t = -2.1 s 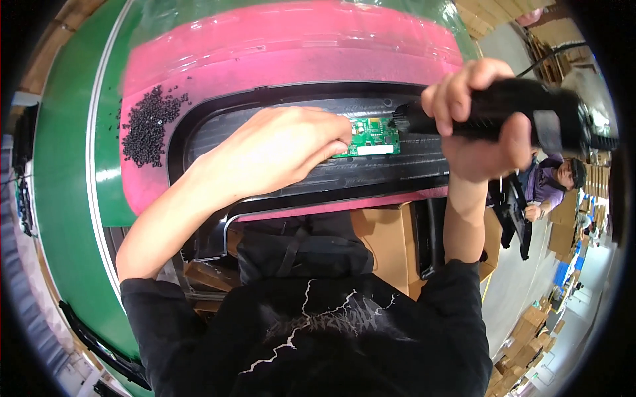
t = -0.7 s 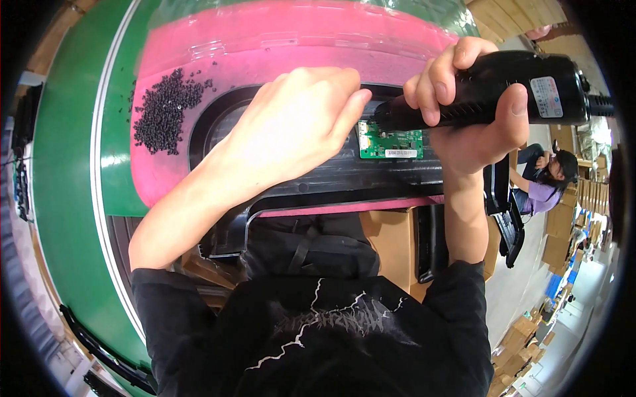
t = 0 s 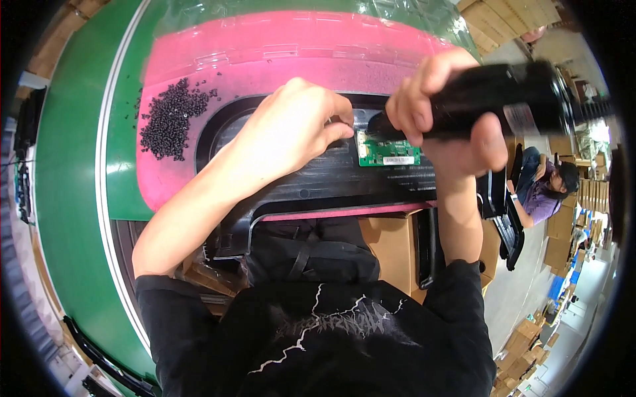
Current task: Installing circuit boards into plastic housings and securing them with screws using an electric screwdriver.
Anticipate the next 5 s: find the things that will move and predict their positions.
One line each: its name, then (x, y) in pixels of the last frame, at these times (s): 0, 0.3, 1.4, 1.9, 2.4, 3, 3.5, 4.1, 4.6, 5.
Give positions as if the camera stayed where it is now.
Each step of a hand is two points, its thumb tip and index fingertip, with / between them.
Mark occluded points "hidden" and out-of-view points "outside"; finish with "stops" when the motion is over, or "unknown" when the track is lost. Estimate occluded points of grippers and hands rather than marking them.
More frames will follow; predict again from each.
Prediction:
black electric screwdriver: (477, 104) (497, 150) (483, 163) (478, 172) (483, 166) (539, 216) (539, 182) (536, 176) (534, 180) (525, 154)
left hand: (346, 128)/(346, 119) (364, 134)/(361, 124) (360, 139)/(349, 133) (351, 147)/(342, 134) (353, 150)/(351, 139) (399, 184)/(398, 164) (407, 156)/(388, 119) (388, 141)/(392, 120) (365, 67)/(370, 30) (201, 177)/(193, 210)
right hand: (506, 131)/(431, 76) (588, 225)/(550, 134) (544, 199)/(477, 136) (501, 233)/(432, 141) (442, 225)/(434, 145) (573, 289)/(576, 216) (558, 197)/(527, 154) (555, 192)/(521, 147) (544, 198)/(522, 155) (554, 150)/(526, 128)

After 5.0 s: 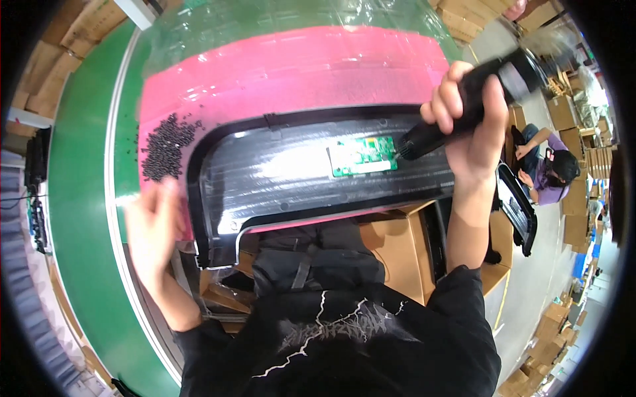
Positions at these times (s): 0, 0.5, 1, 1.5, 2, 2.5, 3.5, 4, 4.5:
black electric screwdriver: (469, 102) (400, 59) stops
black plastic housing: (343, 177) (353, 165) (336, 189) (31, 179) (61, 264) (81, 307) stops
green circuit board: (363, 156) (370, 153) (341, 176) (31, 177) (50, 250) (80, 305) stops
black plastic housing: hidden hidden (534, 210) (534, 210) (505, 198) (513, 198) (320, 164) (343, 171) (330, 183)
left hand: (177, 186)/(175, 214) (225, 247)/(233, 254) (205, 289)/(238, 267) (111, 297)/(100, 266) (84, 271)/(85, 252) (118, 253)/(128, 197) (173, 211)/(164, 163) (195, 206)/(191, 173) (198, 190)/(198, 179)
right hand: (492, 80)/(455, 73) (577, 209)/(588, 155) unknown

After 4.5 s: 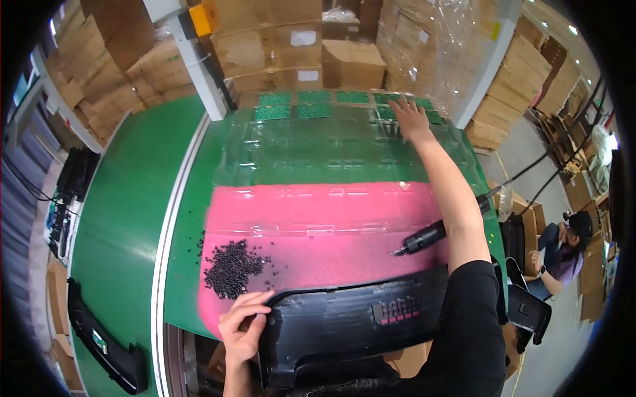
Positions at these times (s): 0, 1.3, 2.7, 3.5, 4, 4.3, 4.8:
black electric screwdriver: (437, 231) (437, 231) (437, 231) (447, 293) (442, 312) (444, 323) (445, 331)
black plastic housing: (373, 323) (362, 308) stops
green circuit board: (399, 109) (397, 291) (371, 296) stops
left hand: (264, 315)/(268, 308) (363, 311)/(367, 282) (372, 302)/(358, 252) (359, 304)/(372, 293) (355, 310)/(357, 299) (343, 295)/(349, 289) (349, 301)/(355, 292)
right hand: (405, 117)/(394, 99) (421, 303)/(428, 270) (479, 200)/(487, 191) (535, 271)/(490, 258) (522, 321)/(483, 289) (514, 357)/(488, 306) (497, 392)/(496, 330)

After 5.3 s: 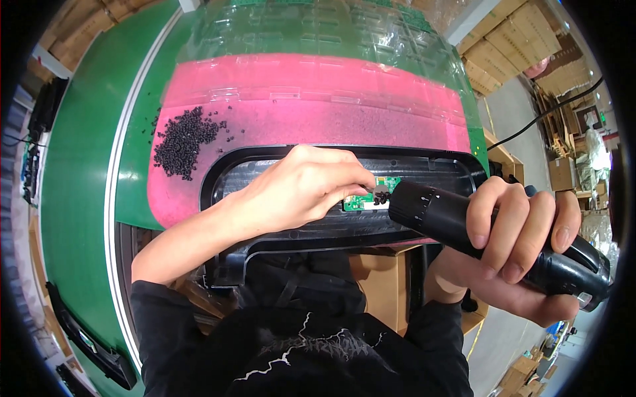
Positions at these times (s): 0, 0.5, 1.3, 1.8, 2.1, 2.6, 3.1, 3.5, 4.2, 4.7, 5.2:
black electric screwdriver: (497, 236) (489, 226) (497, 194) (489, 173) (488, 163) (489, 218) (478, 203) (455, 173) (464, 181) (482, 210) (461, 226)
left hand: (356, 193)/(366, 182) (353, 191)/(362, 180) (355, 199)/(354, 190) (347, 209)/(350, 201) (341, 207)/(355, 197) (362, 200)/(365, 190) (360, 189)/(367, 175) (351, 163)/(340, 162) (350, 183)/(347, 167) (364, 201)/(371, 182) (360, 197)/(364, 186)
right hand: (562, 329)/(563, 236) (552, 315)/(539, 209) (539, 216)/(497, 159) (518, 178)/(475, 144) (504, 174)/(462, 145) (556, 275)/(532, 211) (532, 275)/(497, 186) (503, 191)/(442, 146) (539, 207)/(485, 147) (562, 268)/(541, 198) (525, 279)/(493, 206)

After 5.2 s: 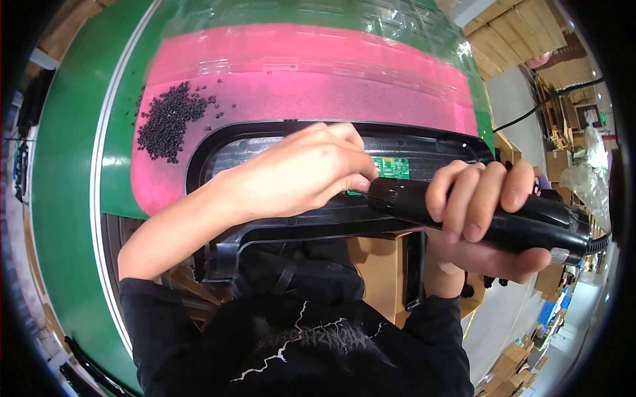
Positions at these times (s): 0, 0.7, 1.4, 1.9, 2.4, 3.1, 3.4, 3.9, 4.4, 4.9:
black electric screwdriver: (477, 213) (474, 219) (464, 202) (487, 216) (509, 229) (505, 189) (506, 175) (463, 109) (436, 92) (436, 92)
black plastic housing: (348, 203) (348, 203) (348, 203) (348, 203) (348, 203) (348, 203) (348, 203) (357, 192) (73, 43) (32, 110)
green circuit board: (388, 171) (388, 171) (388, 171) (388, 171) (388, 171) (388, 171) (388, 171) (389, 186) hidden hidden
black plastic housing: hidden hidden hidden hidden hidden hidden hidden hidden (436, 292) (420, 286)
left hand: (362, 177)/(366, 165) (358, 188)/(358, 183) (356, 150)/(344, 150) (345, 179)/(345, 170) (356, 192)/(362, 174) (115, 170)/(106, 146) (162, 191)/(159, 212) (216, 263)/(226, 228) (69, 296)/(68, 264) (47, 260)/(49, 247)
right hand: (546, 279)/(515, 192) (532, 290)/(508, 200) (481, 263)/(435, 173) (533, 307)/(503, 194) (557, 324)/(557, 224) (534, 204)/(491, 163) (524, 195)/(480, 151) (506, 111)/(488, 106) (494, 255)/(499, 261) (392, 288)/(396, 300)

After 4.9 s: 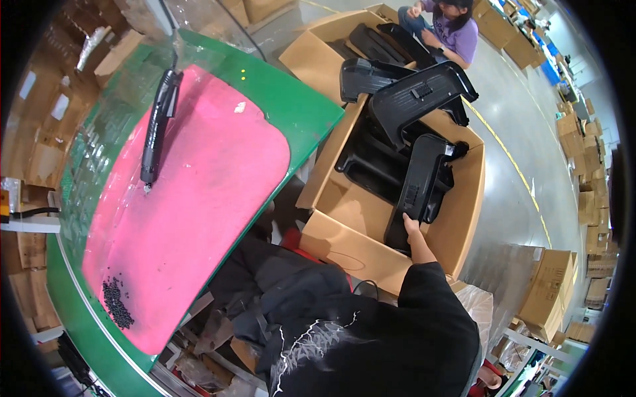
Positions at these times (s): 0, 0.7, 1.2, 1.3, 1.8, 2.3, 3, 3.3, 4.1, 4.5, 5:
black electric screwdriver: (160, 124) (160, 124) (160, 124) (160, 124) (160, 124) (160, 124) (160, 124) (160, 124) (160, 124) (160, 124) (125, 144)
black plastic housing: (75, 365) outside stops
black plastic housing: (421, 187) (432, 166) (456, 143) (444, 135) (172, 267) (169, 269) (189, 249) stops
green circuit board: hidden hidden hidden hidden (41, 216) (66, 159) hidden (61, 330) (130, 254) (126, 261) (121, 276)
left hand: outside (139, 365)/(135, 357) (151, 305)/(141, 288) (174, 291)/(152, 255) (150, 323)/(129, 301) (141, 313)/(132, 312) (124, 312)/(93, 296) (123, 276)/(94, 250) (181, 260)/(162, 237) (180, 260)/(162, 235) (178, 257)/(159, 231)
right hand: (401, 215)/(418, 217) (469, 27)/(463, 34) (454, 160)/(457, 145) (437, 164)/(427, 164) (238, 315)/(233, 309) (90, 137)/(72, 133) (69, 278)/(37, 227) (114, 242)/(83, 188) (206, 216)/(184, 193) (195, 201)/(165, 174) (117, 101)/(122, 94)

